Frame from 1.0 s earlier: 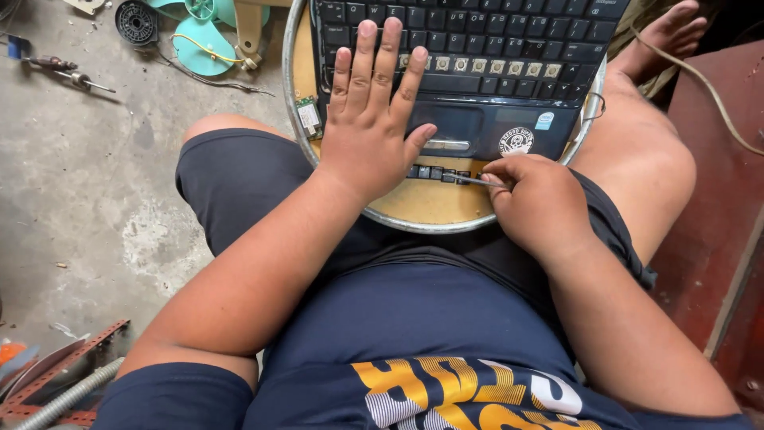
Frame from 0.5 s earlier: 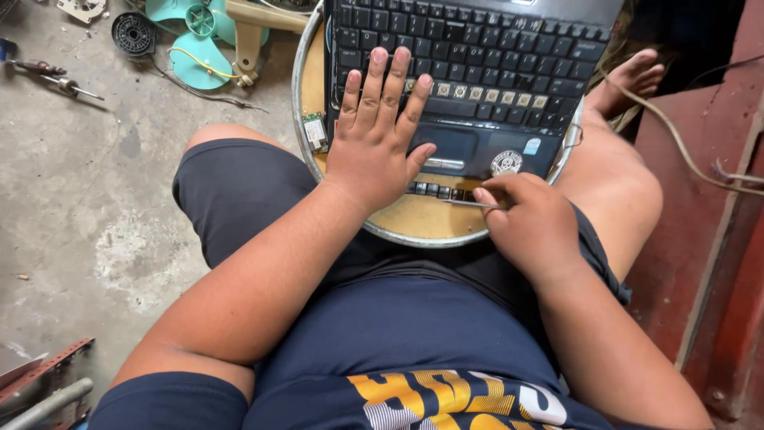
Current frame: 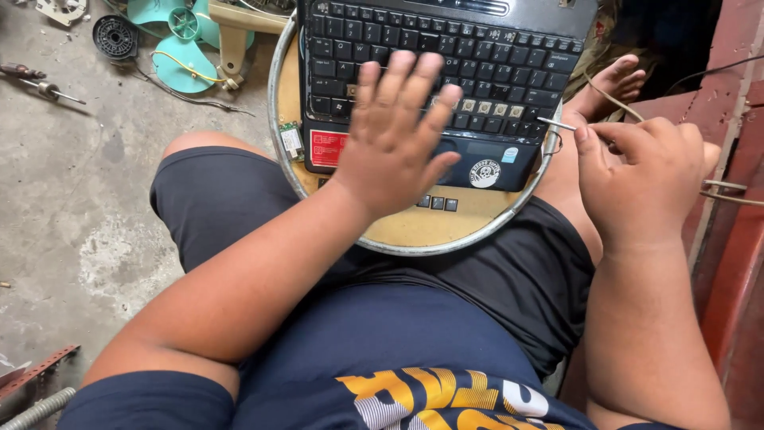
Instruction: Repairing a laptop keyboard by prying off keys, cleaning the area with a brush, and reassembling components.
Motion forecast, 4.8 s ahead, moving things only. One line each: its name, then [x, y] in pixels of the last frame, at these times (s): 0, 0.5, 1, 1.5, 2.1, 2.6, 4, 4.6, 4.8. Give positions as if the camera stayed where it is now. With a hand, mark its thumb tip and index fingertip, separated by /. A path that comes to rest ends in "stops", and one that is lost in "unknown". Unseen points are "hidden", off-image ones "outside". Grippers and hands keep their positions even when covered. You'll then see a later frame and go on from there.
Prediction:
thin metal screwdriver: [568, 127] [562, 128] [560, 129] [561, 131] [550, 138] [543, 133] [536, 135] [533, 127] [538, 121]
left hand: [463, 150]/[455, 88] [519, 116]/[527, 94] [520, 117]/[528, 100] [519, 119]/[527, 98] [518, 114]/[524, 98] [517, 115]/[523, 101] [507, 124]/[517, 108] [521, 118]/[522, 104] [524, 118]/[524, 104]
right hand: [580, 126]/[596, 126] [581, 124]/[590, 121] [576, 130]/[583, 127] [579, 132]/[591, 133] [565, 147]/[572, 155] [554, 143]/[558, 149] [547, 150]/[547, 163] [544, 140]/[542, 147] [554, 124]/[560, 131]

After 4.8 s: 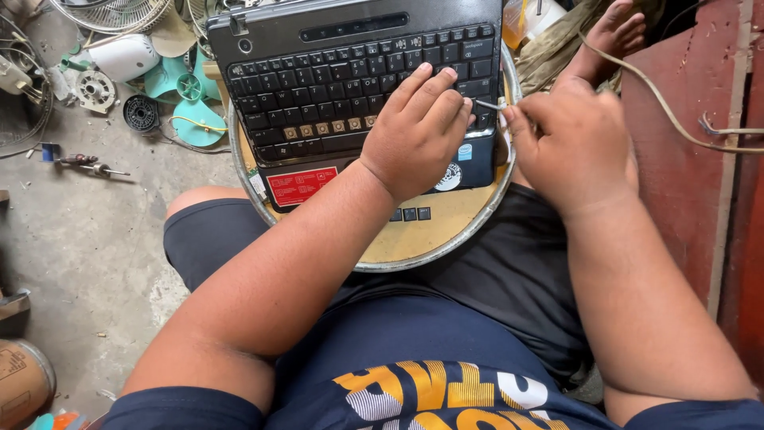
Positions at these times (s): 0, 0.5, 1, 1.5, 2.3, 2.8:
thin metal screwdriver: [495, 107] [497, 99] [491, 105] [492, 112] [482, 118] [486, 125]
right hand: [513, 107]/[522, 111] [510, 89]/[521, 95] [508, 101]/[514, 108] [508, 116]/[516, 124] [493, 117]/[501, 120] [500, 124]/[510, 130]

